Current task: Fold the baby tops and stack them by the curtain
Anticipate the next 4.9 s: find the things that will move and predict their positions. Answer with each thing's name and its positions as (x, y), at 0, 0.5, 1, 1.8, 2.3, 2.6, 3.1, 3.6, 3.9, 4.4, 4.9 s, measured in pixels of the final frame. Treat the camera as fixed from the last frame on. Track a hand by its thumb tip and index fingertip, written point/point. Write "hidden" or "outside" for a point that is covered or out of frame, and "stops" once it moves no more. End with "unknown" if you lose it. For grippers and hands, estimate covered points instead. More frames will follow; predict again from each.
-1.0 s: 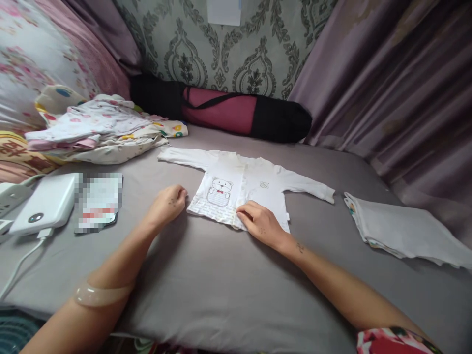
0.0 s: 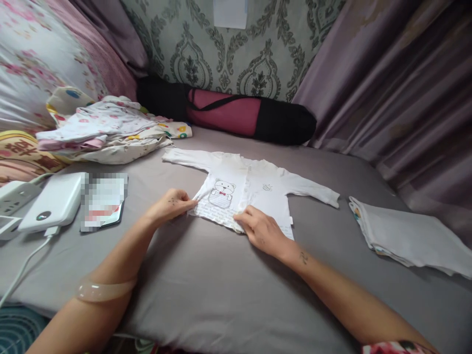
left hand: (200, 204)/(189, 211) (192, 207)/(187, 211) (183, 205)/(181, 209) (166, 181)/(168, 184) (173, 177)/(175, 179) (175, 177)/(177, 179) (176, 179)/(178, 179) (190, 184)/(191, 183) (222, 209)/(224, 195) (215, 208)/(219, 195) (202, 199)/(210, 190)
right hand: (242, 224)/(236, 226) (219, 172)/(227, 163) (201, 183)/(213, 172) (161, 206)/(172, 189) (212, 179)/(214, 174) (209, 182)/(220, 173) (185, 195)/(202, 181) (178, 228)/(173, 232) (259, 186)/(261, 177) (245, 259)/(239, 230) (207, 219)/(204, 199)

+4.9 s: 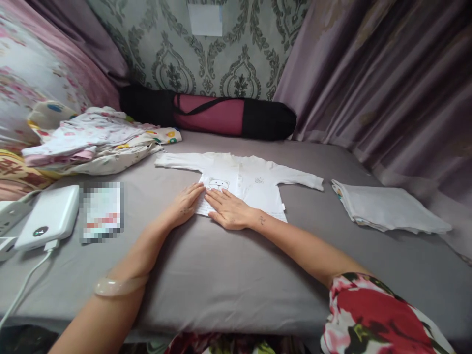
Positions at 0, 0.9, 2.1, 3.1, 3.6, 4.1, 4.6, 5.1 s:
white baby top with bear print: (239, 184) (236, 189) (246, 187) (249, 187) (245, 188) (244, 189) (239, 191) (240, 189)
left hand: (199, 198)/(206, 189) (225, 183)/(225, 176) (275, 182)/(270, 163) (236, 146)/(243, 160) (246, 159)/(241, 155) (244, 159)/(238, 157) (228, 164)/(228, 157) (229, 184)/(232, 176)
right hand: (207, 215)/(202, 198) (317, 175)/(311, 175) (317, 153)/(318, 154) (270, 146)/(261, 147) (293, 155)/(284, 155) unknown

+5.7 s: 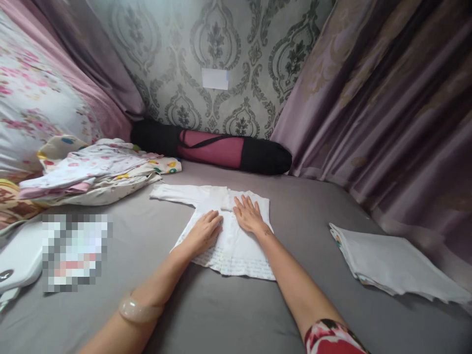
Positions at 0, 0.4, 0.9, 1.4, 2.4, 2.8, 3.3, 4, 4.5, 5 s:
left hand: (219, 228)/(224, 220) (219, 227)/(223, 221) (214, 224)/(219, 222) (199, 206)/(203, 206) (158, 177)/(156, 179) (162, 175)/(160, 179) (164, 177)/(161, 178) (162, 175)/(158, 178) (174, 171)/(171, 175) (236, 171)/(231, 176)
right hand: (234, 208)/(235, 199) (225, 204)/(229, 194) (217, 199)/(221, 193) (212, 194)/(216, 186) (189, 195)/(198, 187) (184, 200)/(193, 186) (168, 209)/(175, 197) (179, 197)/(188, 189) (183, 195)/(193, 184) (250, 193)/(242, 196)

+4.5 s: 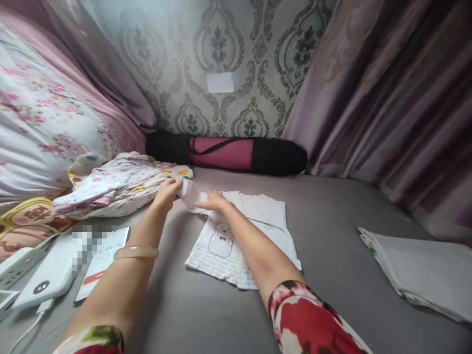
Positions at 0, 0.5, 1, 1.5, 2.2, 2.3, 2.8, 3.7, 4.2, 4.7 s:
left hand: (185, 179)/(182, 183) (248, 175)/(242, 181) (226, 200)/(229, 192) (231, 204)/(228, 196) (238, 210)/(236, 202) (239, 210)/(236, 202) (235, 210)/(234, 203) (213, 203)/(217, 194) (204, 199)/(207, 193) unknown
right hand: (196, 202)/(205, 190) (264, 198)/(256, 201) (257, 206)/(255, 199) (265, 211)/(263, 194) (247, 210)/(251, 200) (248, 209)/(253, 199) (241, 209)/(245, 197) (228, 207)/(232, 196) (214, 202)/(219, 193) (217, 199)/(223, 191)

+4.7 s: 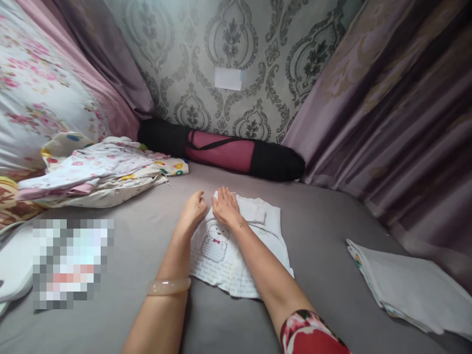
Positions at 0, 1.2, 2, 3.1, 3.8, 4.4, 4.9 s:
right hand: (213, 199)/(219, 190) (250, 204)/(257, 200) (255, 221)/(255, 209) (290, 311)/(274, 301) (305, 301)/(280, 287) (295, 302)/(283, 290) (296, 273)/(282, 266)

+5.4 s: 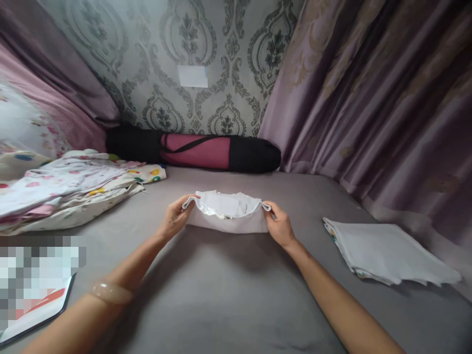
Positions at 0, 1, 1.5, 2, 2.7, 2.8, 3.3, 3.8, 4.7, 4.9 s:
left hand: (196, 201)/(199, 200) (193, 198)/(189, 203) (193, 206)/(188, 205) (225, 205)/(224, 196) (226, 206)/(224, 197) (224, 206)/(222, 197) (217, 206)/(213, 196) (202, 207)/(200, 199) (193, 208)/(194, 201) (193, 208)/(192, 201)
right hand: (265, 209)/(260, 205) (264, 207)/(265, 208) (263, 217)/(264, 213) (226, 206)/(225, 195) (228, 207)/(228, 196) (228, 207)/(229, 196) (230, 207)/(232, 196) (242, 203)/(246, 194) (247, 203)/(252, 195) (239, 203)/(241, 194)

